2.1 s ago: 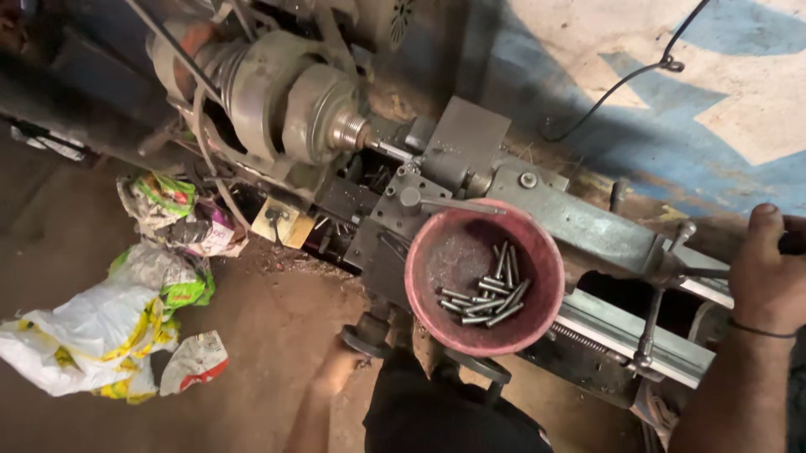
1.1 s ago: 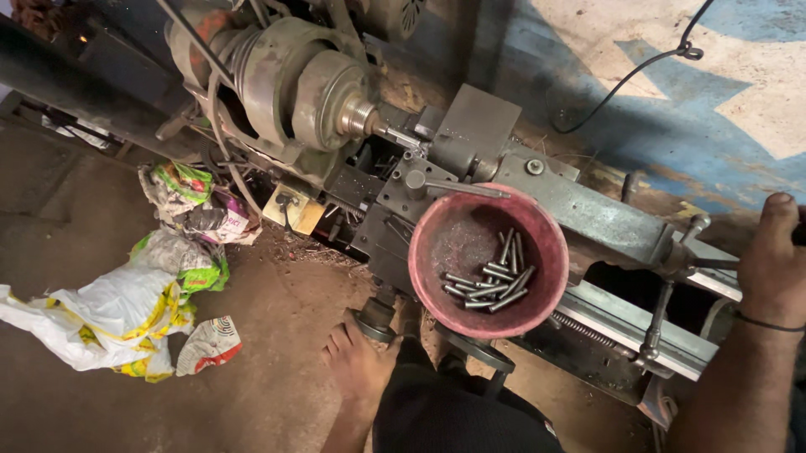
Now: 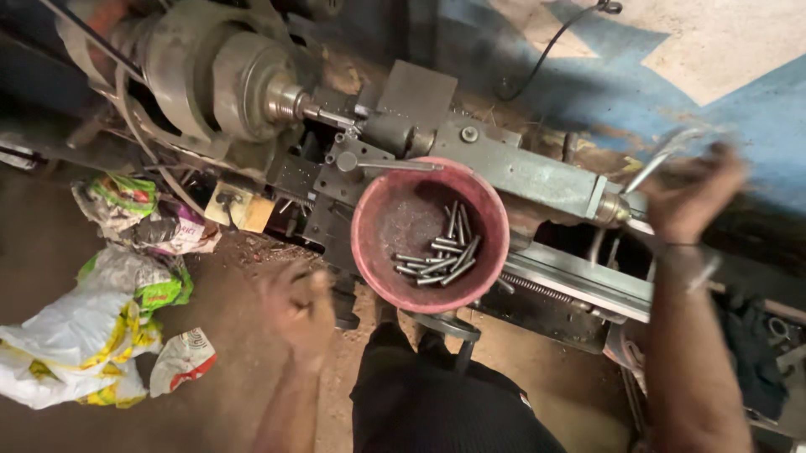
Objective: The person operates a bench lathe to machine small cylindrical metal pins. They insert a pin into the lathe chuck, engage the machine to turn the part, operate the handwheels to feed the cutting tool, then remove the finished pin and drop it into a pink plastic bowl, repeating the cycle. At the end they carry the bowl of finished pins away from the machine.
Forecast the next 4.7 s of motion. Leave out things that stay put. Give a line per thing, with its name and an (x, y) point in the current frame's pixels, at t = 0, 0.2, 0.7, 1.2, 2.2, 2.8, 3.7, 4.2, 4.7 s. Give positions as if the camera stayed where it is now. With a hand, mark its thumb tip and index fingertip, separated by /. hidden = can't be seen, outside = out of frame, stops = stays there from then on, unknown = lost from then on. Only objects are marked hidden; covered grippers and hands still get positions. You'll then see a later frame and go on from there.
steel pin: hidden hidden hidden (336, 94) (348, 122) (338, 124) stops
left hand: (322, 270)/(307, 258) (400, 268)/(409, 258) (406, 257)/(411, 256) (343, 99)/(335, 88) (339, 110)/(334, 103) (309, 292)/(320, 307) (302, 301)/(326, 314) (352, 331)/(308, 300) (325, 303)/(297, 293)
right hand: (635, 172)/(723, 143) (693, 177)/(729, 149) (624, 210)/(630, 182) (610, 223)/(614, 201) (735, 290)/(689, 295) (682, 155)/(696, 151) (672, 150)/(686, 156) (672, 150)/(681, 159) (688, 158)/(690, 157)

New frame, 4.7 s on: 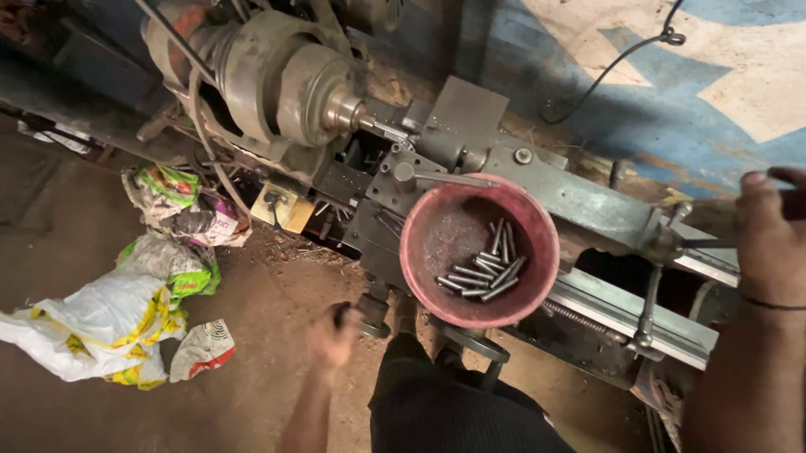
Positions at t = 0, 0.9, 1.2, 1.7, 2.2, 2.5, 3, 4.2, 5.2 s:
steel pin: hidden hidden hidden (485, 245) (400, 111) (400, 135) (400, 135) (391, 131) (391, 131)
left hand: (362, 305)/(332, 292) (339, 286)/(335, 286) (471, 288)/(458, 269) (501, 259)/(495, 245) (408, 119)/(409, 105) (385, 131)/(395, 132) (385, 127)/(394, 130) (395, 332)/(389, 320) (386, 335)/(339, 301)
right hand: (763, 192)/(763, 190) (776, 197)/(802, 178) (710, 238)/(741, 200) (683, 241)/(690, 217) (657, 247)/(665, 230) (655, 248)/(663, 229) (789, 346)/(756, 335) (758, 163)/(754, 170) (761, 154)/(734, 168)

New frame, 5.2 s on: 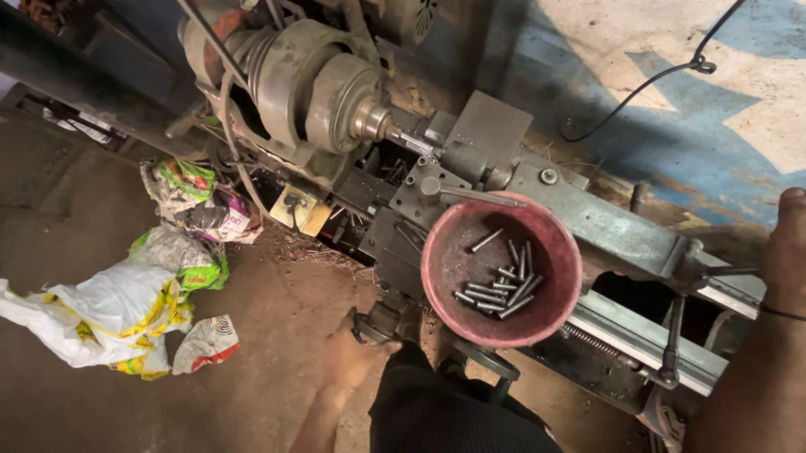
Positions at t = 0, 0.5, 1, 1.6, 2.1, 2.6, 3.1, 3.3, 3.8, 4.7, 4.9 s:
steel pin: (485, 240) (485, 240) (485, 240) (485, 232) (486, 223) (428, 123) (431, 149) (429, 148) (416, 144) stops
left hand: (400, 347)/(354, 309) (330, 308)/(366, 307) (345, 299)/(353, 301) (495, 255)/(493, 253) (501, 232)/(498, 217) (428, 138)/(430, 134) (421, 142)/(420, 143) (420, 142)/(421, 143) (360, 238)/(348, 230) (364, 320)/(381, 321) (365, 317)/(379, 321)
right hand: (793, 191)/(764, 202) (768, 277)/(762, 268) (673, 253)/(683, 258) (712, 276)/(729, 252) (698, 279)/(702, 255) (683, 279)/(692, 260) (711, 322)/(700, 312) outside/(792, 370) outside (803, 216)/(791, 225) (802, 213)/(788, 225)

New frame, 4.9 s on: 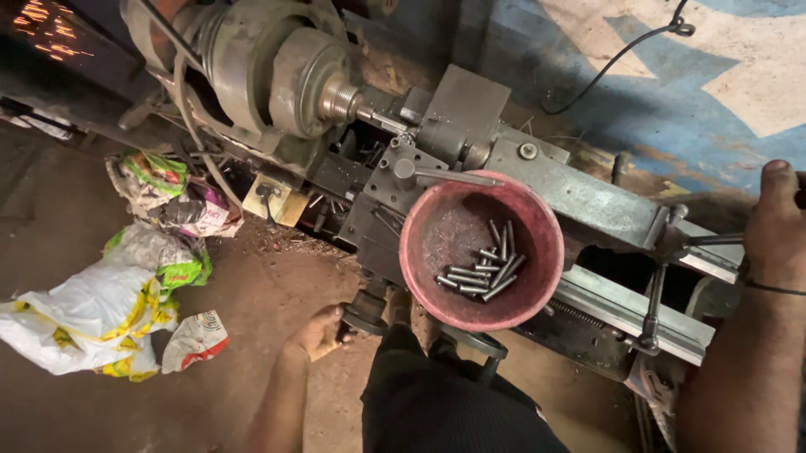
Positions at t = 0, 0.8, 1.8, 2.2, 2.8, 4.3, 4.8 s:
left hand: (345, 305)/(361, 308) (387, 333)/(334, 301) (333, 288)/(319, 288) (460, 279)/(456, 266) (456, 281)/(464, 267) (389, 119)/(382, 122) (330, 211)/(320, 199)
right hand: (777, 174)/(764, 187) (777, 170)/(750, 186) (735, 187)/(749, 184) (684, 238)/(689, 219) (674, 244)/(677, 223) (787, 322)/(742, 325) (786, 211)/(784, 207)

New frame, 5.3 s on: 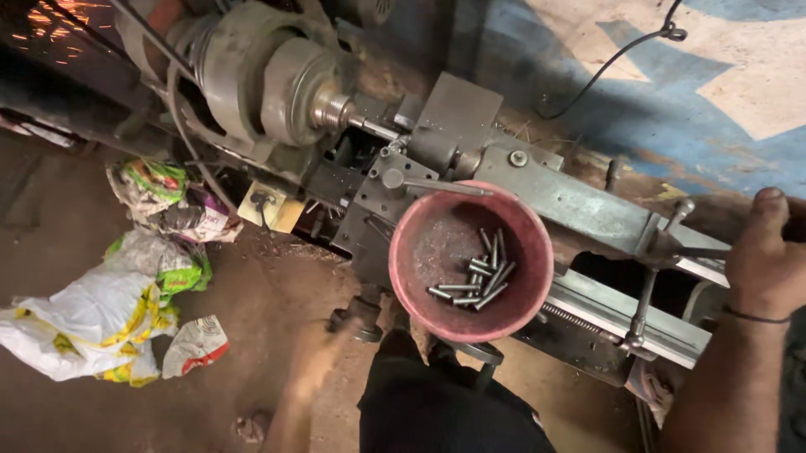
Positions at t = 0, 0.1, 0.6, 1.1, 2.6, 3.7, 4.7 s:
steel pin: hidden hidden hidden hidden (481, 276) (397, 136) (380, 130)
left hand: (360, 326)/(355, 337) (383, 343)/(375, 339) (340, 319)/(353, 315) (383, 341)/(334, 308) (472, 307)/(469, 303) (382, 130)/(380, 132) (299, 251)/(293, 245)
right hand: (770, 203)/(760, 207) (770, 200)/(751, 210) (767, 202)/(754, 205) (764, 208)/(759, 210) (679, 242)/(691, 220) (652, 248)/(661, 226) (776, 216)/(764, 221)

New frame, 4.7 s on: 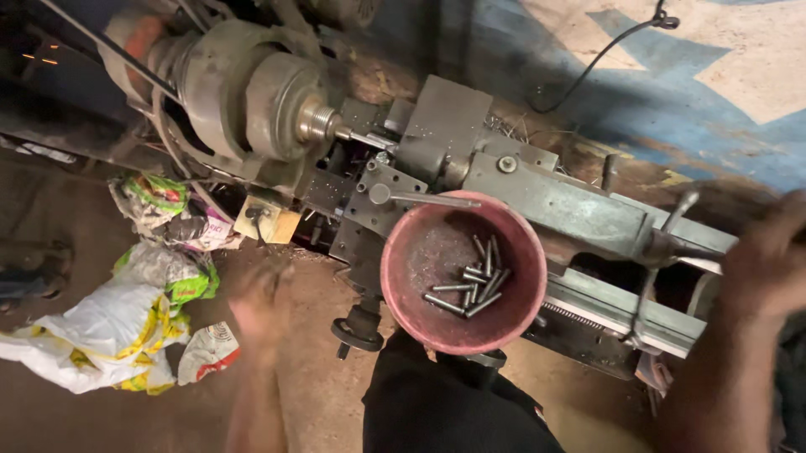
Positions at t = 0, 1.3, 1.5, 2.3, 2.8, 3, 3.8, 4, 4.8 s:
steel pin: (451, 288) (451, 288) (451, 288) (451, 288) (451, 288) (451, 288) (430, 234) (331, 147) (377, 143)
left hand: (290, 268)/(284, 262) (341, 327)/(356, 330) (359, 343)/(357, 330) (311, 337)/(338, 313) (295, 324)/(295, 313) (375, 310)/(362, 305) (427, 245)/(426, 230) (341, 175)/(329, 166) (350, 143)/(359, 140)
right hand: (776, 213)/(764, 217) (766, 187)/(766, 189) (764, 185)/(762, 187) (765, 183)/(765, 188) outside/(775, 235) (716, 320)/(676, 332) (671, 272)/(629, 271) (669, 270)/(628, 270) (645, 256)/(644, 256)

